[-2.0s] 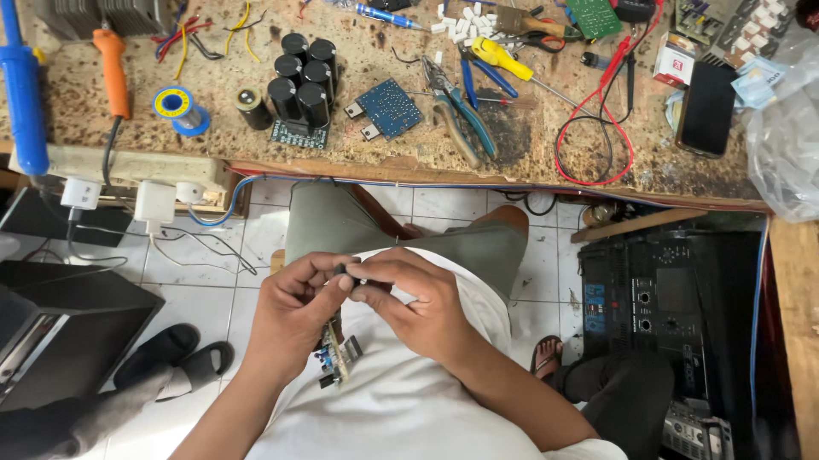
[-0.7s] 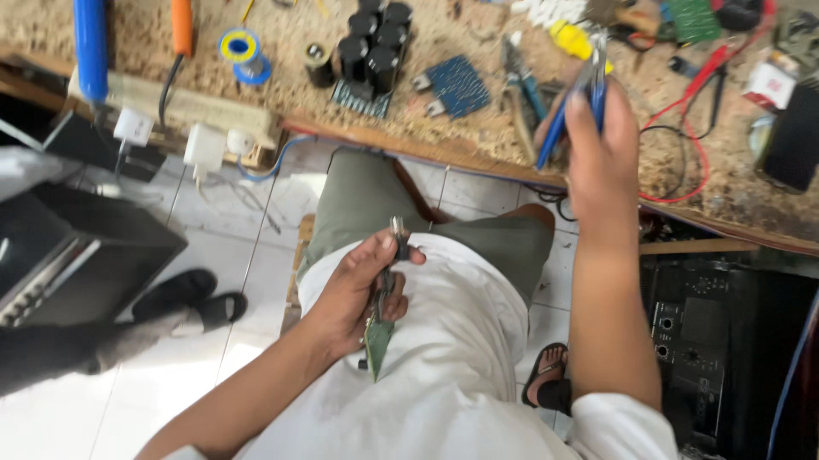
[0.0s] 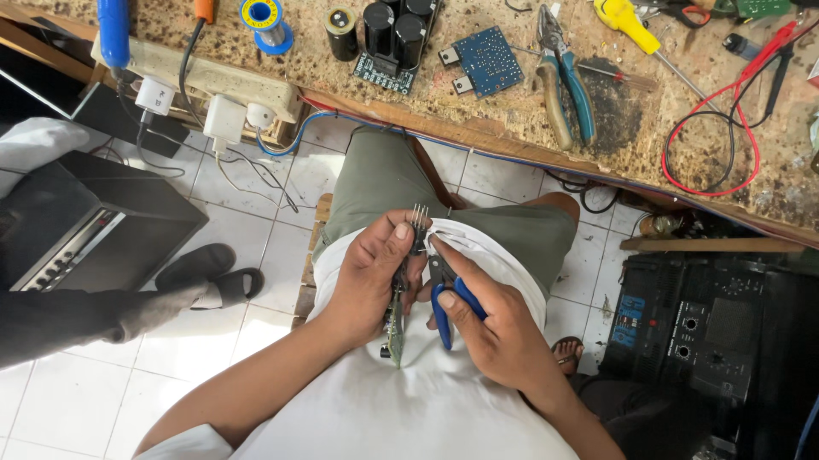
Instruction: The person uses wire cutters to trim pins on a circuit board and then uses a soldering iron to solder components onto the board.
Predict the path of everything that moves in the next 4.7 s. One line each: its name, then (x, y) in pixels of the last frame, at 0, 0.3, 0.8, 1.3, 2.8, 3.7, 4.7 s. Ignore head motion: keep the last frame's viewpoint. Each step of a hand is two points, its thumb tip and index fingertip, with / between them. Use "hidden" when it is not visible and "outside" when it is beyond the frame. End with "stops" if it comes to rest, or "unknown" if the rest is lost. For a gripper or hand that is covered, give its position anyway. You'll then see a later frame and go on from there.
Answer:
small blue-handled wire cutters: (447, 289) (460, 283) (499, 304) (488, 313) (446, 305) (446, 313) (443, 306)
pair of long-legged power transistors: (418, 233) (414, 231) (419, 233) (417, 241) (424, 244) (426, 253) (430, 254)
left hand: (406, 227)/(428, 230) (403, 222)/(422, 227) (409, 226)/(429, 225) (406, 231)/(431, 228) (410, 231)/(434, 239) (417, 240)/(431, 249) (417, 240)/(436, 252)
right hand: (445, 296)/(435, 238) (458, 292)/(449, 253) (509, 261)/(478, 281) (493, 307)/(473, 285) (438, 301)/(431, 311) (439, 312)/(431, 323) (442, 300)/(462, 328)

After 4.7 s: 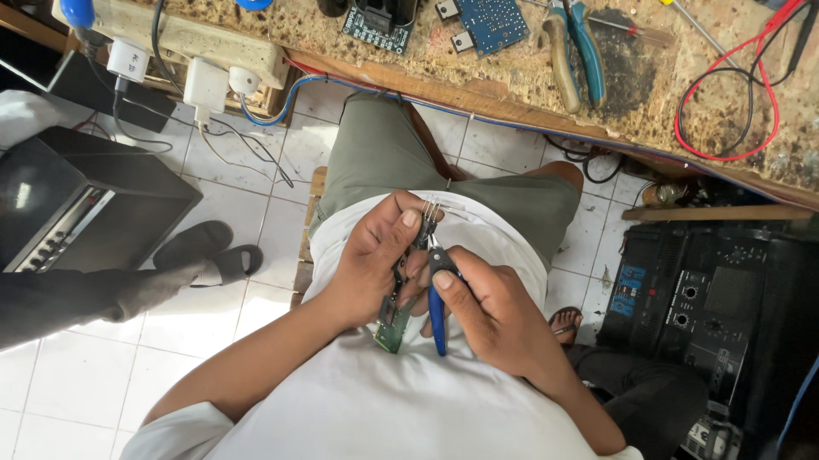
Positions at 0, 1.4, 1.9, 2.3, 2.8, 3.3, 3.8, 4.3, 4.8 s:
green circuit board with two transistors: (393, 316) (398, 339) (390, 322) (392, 297) (381, 286) (391, 323) (383, 321) (382, 320) (385, 292)
small blue-handled wire cutters: (440, 281) (456, 281) (481, 241) (500, 238) (495, 239) (519, 244) (504, 243) stops
pair of long-legged power transistors: (427, 226) (443, 246) (449, 239) (475, 216) (474, 216) (471, 238) (456, 231) (456, 231) (461, 250)
left hand: (413, 212)/(434, 224) (431, 250)/(450, 233) (435, 231)/(465, 193) (397, 222)/(449, 183) (371, 210)/(438, 177) (467, 265)/(474, 215) (432, 217)/(438, 279) (427, 215)/(420, 287) (405, 214)/(453, 190)
right hand: (441, 275)/(461, 303) (465, 270)/(457, 291) (434, 250)/(438, 222) (484, 221)/(478, 202) (484, 218)/(477, 196) (479, 243)/(491, 220) (473, 236)/(475, 229) (480, 236)/(479, 220) (470, 237)/(469, 227)

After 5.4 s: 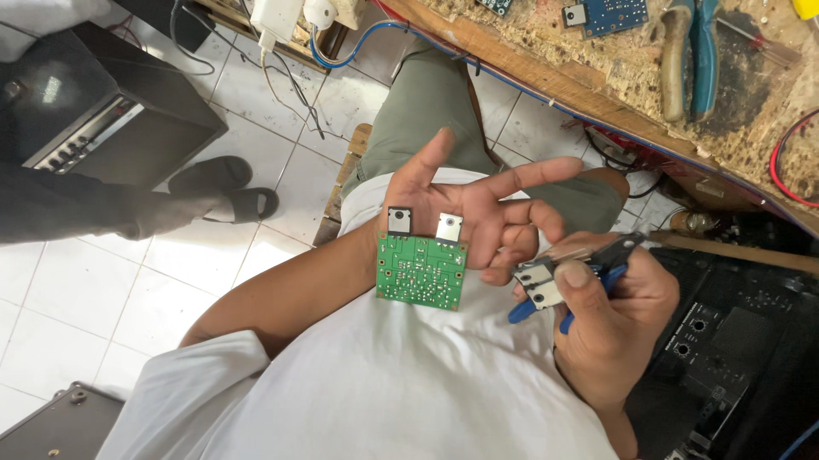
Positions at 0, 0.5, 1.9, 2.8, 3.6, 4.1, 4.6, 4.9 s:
green circuit board with two transistors: (421, 271) (413, 282) (418, 281) (430, 279) (422, 270) (402, 261) (382, 248) (391, 257)
small blue-handled wire cutters: (591, 272) (528, 241) (523, 223) (584, 218) (711, 92) (689, 69) (667, 46) (653, 32)
pair of long-legged power transistors: (540, 282) (486, 265) (485, 254) (523, 226) (497, 217) (478, 211) (454, 193) (465, 209)
left hand: (446, 131)/(574, 169) (452, 149)/(572, 178) (451, 144)/(561, 175) (490, 226)/(524, 213) (490, 224)/(499, 227) (474, 209)/(475, 220) (447, 196)/(452, 209) (457, 205)/(465, 217)
right hand: (563, 265)/(551, 268) (498, 238)/(490, 247) (497, 230)/(498, 241) (549, 206)/(550, 204) (678, 68)/(654, 87) unknown

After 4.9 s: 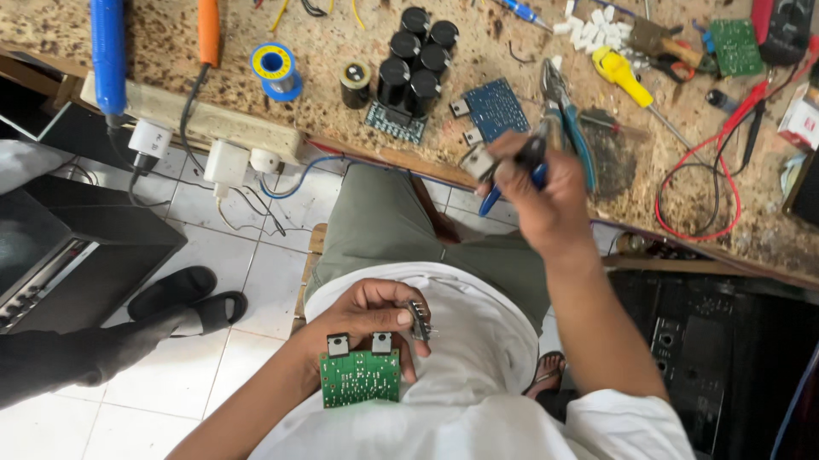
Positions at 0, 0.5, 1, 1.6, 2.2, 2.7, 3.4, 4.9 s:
green circuit board with two transistors: (361, 377) (400, 394) (398, 418) stops
small blue-handled wire cutters: (527, 166) (536, 280) (534, 329) (534, 331) (537, 330) (536, 329) (534, 326) (575, 241)
pair of long-legged power transistors: (418, 319) (455, 339) (479, 366) (479, 359) (479, 355) (478, 354) (477, 351) (458, 350)
single black power transistor: (480, 162) (493, 286) (492, 340) (492, 335) (496, 333) (494, 332) (493, 329) (524, 229)
left hand: (410, 319)/(420, 325) (448, 332)/(469, 293) (470, 359)/(488, 318) (466, 365)/(490, 312) (462, 363)/(493, 313) (459, 364)/(492, 312) (459, 368)/(486, 307) (457, 346)/(471, 320)
right hand: (504, 167)/(496, 158) (514, 280)/(499, 280) (511, 333)/(497, 334) (515, 331)/(499, 330) (517, 329)/(502, 330) (518, 329)/(502, 326) (517, 325)/(502, 326) (548, 236)/(543, 236)

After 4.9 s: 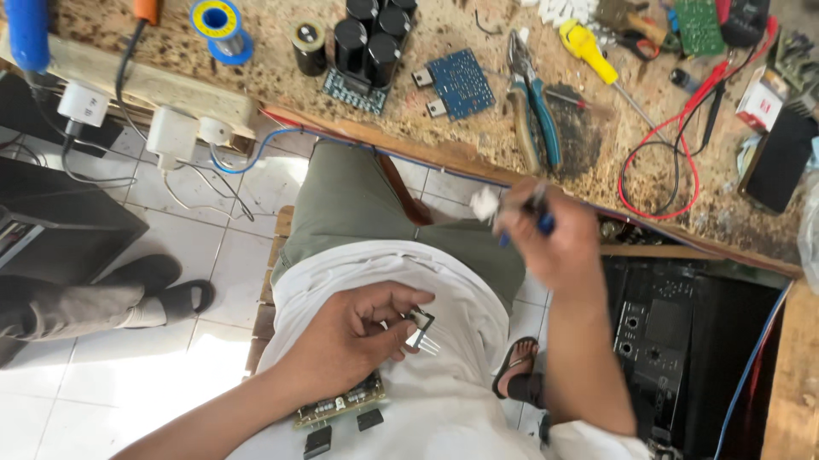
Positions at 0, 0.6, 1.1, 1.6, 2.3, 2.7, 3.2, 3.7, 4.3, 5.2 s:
green circuit board with two transistors: (340, 402) (340, 402) (340, 402) (340, 402) (340, 402) hidden hidden hidden hidden (402, 268)
small blue-handled wire cutters: (535, 215) outside (585, 86) (572, 106) stops
pair of long-legged power transistors: (417, 328) (384, 312) (389, 286) (412, 298) (490, 205) outside hidden hidden hidden hidden
left hand: (416, 324)/(431, 298) (385, 308)/(392, 293) (384, 293)/(394, 263) (400, 293)/(407, 276) (396, 286)/(413, 276) (388, 274)/(404, 272) (377, 265)/(396, 262) (368, 261)/(390, 257) (342, 256)/(373, 273) (347, 212)/(389, 215)
right hand: (507, 209)/(504, 211) outside (573, 78)/(595, 72) (409, 327)/(400, 278) (514, 201)/(501, 204) outside outside outside outside (451, 258)/(438, 236)

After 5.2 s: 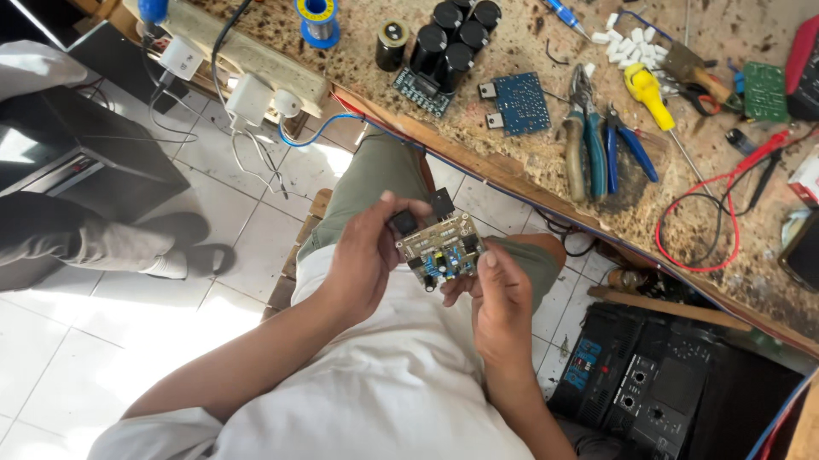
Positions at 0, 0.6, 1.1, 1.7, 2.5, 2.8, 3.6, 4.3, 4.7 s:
green circuit board with two transistors: (439, 249) (462, 267) (463, 264) (468, 264) (469, 276) (470, 274) (484, 321) (480, 308) (474, 277)
left hand: (395, 190)/(432, 202) (426, 224)/(444, 219) (419, 223)/(435, 218) (449, 265)/(452, 218) (456, 290)/(454, 250) (457, 290)/(455, 250) (453, 312)/(465, 284) (452, 309)/(459, 257) (453, 281)/(453, 218)
right hand: (481, 255)/(471, 233) (528, 275)/(501, 245) (489, 297)/(500, 238) (486, 294)/(504, 239) (482, 302)/(494, 267) (483, 306)/(493, 273) (484, 326)/(495, 318) (491, 323)/(506, 298) (490, 315)/(501, 278)

